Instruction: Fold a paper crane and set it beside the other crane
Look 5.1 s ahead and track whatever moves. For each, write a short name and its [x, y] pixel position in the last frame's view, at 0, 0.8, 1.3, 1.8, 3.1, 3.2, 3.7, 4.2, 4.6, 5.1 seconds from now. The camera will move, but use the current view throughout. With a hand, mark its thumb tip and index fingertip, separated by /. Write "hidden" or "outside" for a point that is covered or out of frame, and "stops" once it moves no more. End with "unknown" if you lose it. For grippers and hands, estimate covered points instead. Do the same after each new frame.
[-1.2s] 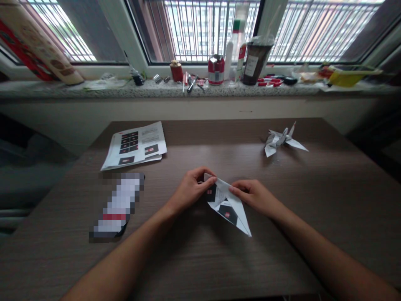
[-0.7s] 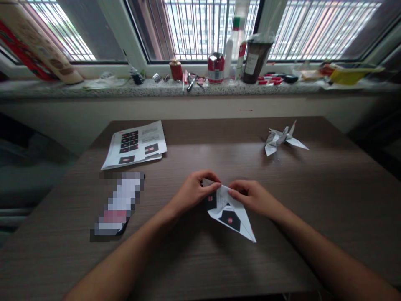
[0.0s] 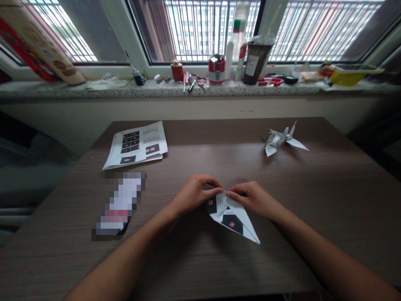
partly folded printed origami paper: [230, 214] [226, 191] [224, 197] [227, 191] [225, 193] [225, 193] [225, 194] [225, 193] [227, 192] [228, 190]
left hand: [223, 190]/[222, 192] [217, 183]/[220, 180] [219, 185]/[223, 183] [217, 190]/[219, 183] [217, 185]/[220, 184] [218, 185]/[221, 185] [217, 184]/[219, 185] [217, 187]/[222, 186] [219, 192]/[224, 186] [222, 190]/[222, 186]
right hand: [228, 194]/[227, 202] [234, 181]/[235, 185] [231, 182]/[232, 181] [236, 177]/[238, 172] [227, 182]/[227, 179] [226, 182]/[227, 180] [230, 183]/[230, 181] [233, 185]/[231, 185] [234, 183]/[231, 183] [233, 188]/[232, 182]

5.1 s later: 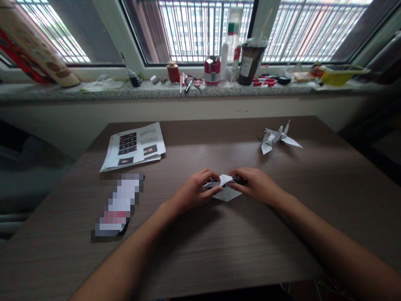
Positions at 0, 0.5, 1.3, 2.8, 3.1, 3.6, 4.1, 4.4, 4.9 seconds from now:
partly folded printed origami paper: [226, 188] [224, 185] [221, 188] [225, 195] stops
left hand: [220, 188]/[220, 184] [218, 181]/[221, 174] [222, 177]/[220, 182] [227, 187]/[226, 184] [228, 188]/[225, 186] [227, 187]/[225, 185] [228, 190]/[228, 185] [227, 187]/[227, 186] [224, 183]/[221, 189]
right hand: [230, 185]/[230, 180] [232, 180]/[228, 180] [230, 184]/[226, 179] [240, 170]/[235, 169] [241, 168]/[236, 170] [244, 167]/[237, 168] [241, 167]/[236, 170] [242, 166]/[236, 170] [239, 169]/[236, 173]

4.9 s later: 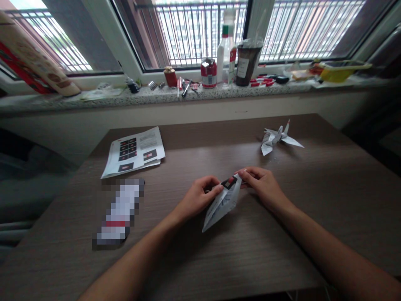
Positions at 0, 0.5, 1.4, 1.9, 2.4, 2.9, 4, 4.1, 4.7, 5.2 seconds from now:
partly folded printed origami paper: [224, 201] [223, 209] [220, 209] [221, 193] [218, 196] [219, 191] [223, 194] [224, 194] [223, 196] [228, 192]
left hand: [224, 187]/[221, 193] [228, 187]/[227, 193] [226, 188]/[227, 192] [219, 180]/[218, 188] [216, 183]/[215, 185] [223, 215]/[226, 196] [220, 218]/[226, 201] [222, 220]/[227, 201] [223, 210]/[226, 195] [220, 212]/[229, 198]
right hand: [239, 172]/[236, 176] [235, 176]/[232, 185] [235, 177]/[227, 186] [239, 170]/[234, 171] [228, 193]/[217, 181] [229, 196]/[217, 182] [231, 189]/[224, 170] [232, 186]/[224, 168] [237, 206]/[225, 192] [240, 195]/[226, 188]

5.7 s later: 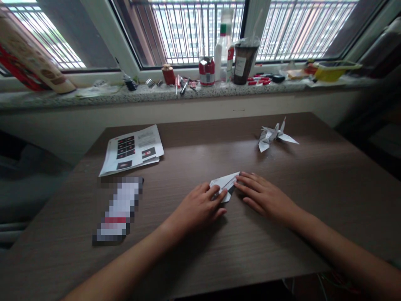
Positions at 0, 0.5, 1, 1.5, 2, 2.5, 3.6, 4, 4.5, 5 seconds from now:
left hand: [224, 211]/[228, 193] [224, 205]/[229, 198] [225, 208]/[232, 195] [225, 208]/[233, 196] [224, 209]/[233, 197] [225, 208]/[233, 196] [224, 204]/[232, 197] [225, 211]/[231, 192] [224, 226]/[230, 198] [224, 226]/[230, 198]
right hand: [245, 200]/[233, 185] [244, 201]/[232, 185] [244, 199]/[231, 184] [244, 200]/[231, 184] [242, 192]/[232, 175] [240, 192]/[232, 172] [235, 180]/[230, 161] [229, 188]/[219, 172] [229, 189]/[218, 174] [236, 173]/[228, 158]

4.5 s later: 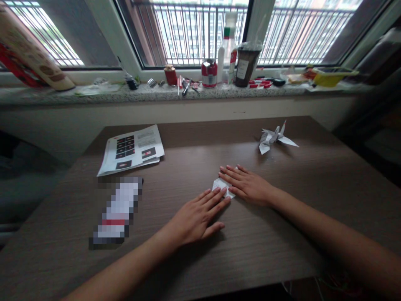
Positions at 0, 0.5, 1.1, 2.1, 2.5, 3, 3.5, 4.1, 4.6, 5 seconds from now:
left hand: [225, 228]/[231, 200] [225, 228]/[231, 200] [221, 219]/[229, 199] [220, 226]/[227, 199] [219, 222]/[227, 200] [221, 213]/[227, 199] [217, 197]/[222, 187] [215, 194]/[220, 190] [215, 192]/[218, 188] [211, 183]/[215, 176]
right hand: [229, 191]/[219, 176] [237, 175]/[229, 159] [227, 193]/[215, 179] [238, 174]/[230, 160] [241, 168]/[234, 156] [238, 185]/[228, 179] [239, 190]/[229, 183] [238, 190]/[230, 185] [238, 185]/[232, 186] [241, 183]/[235, 183]

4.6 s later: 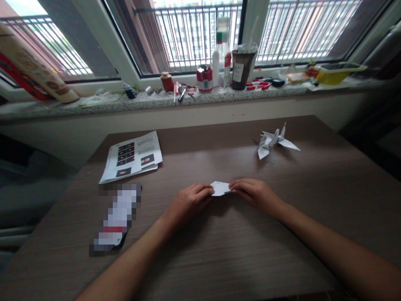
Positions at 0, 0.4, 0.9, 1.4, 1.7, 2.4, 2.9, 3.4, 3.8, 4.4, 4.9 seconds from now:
left hand: [212, 199]/[215, 195] [208, 190]/[211, 184] [218, 210]/[225, 194] [219, 211]/[224, 192] [214, 203]/[216, 186] [218, 200]/[217, 182] [212, 190]/[210, 191] [212, 193]/[216, 186] [212, 195]/[218, 186] [214, 200]/[223, 190] [214, 204]/[221, 196]
right hand: [235, 193]/[229, 193] [237, 191]/[231, 191] [237, 183]/[234, 179] [235, 188]/[227, 183] [231, 196]/[223, 191] [230, 199]/[220, 178] [230, 198]/[221, 181] [235, 185]/[232, 188] [236, 192]/[230, 192] [233, 206]/[227, 203] [233, 204]/[228, 205]

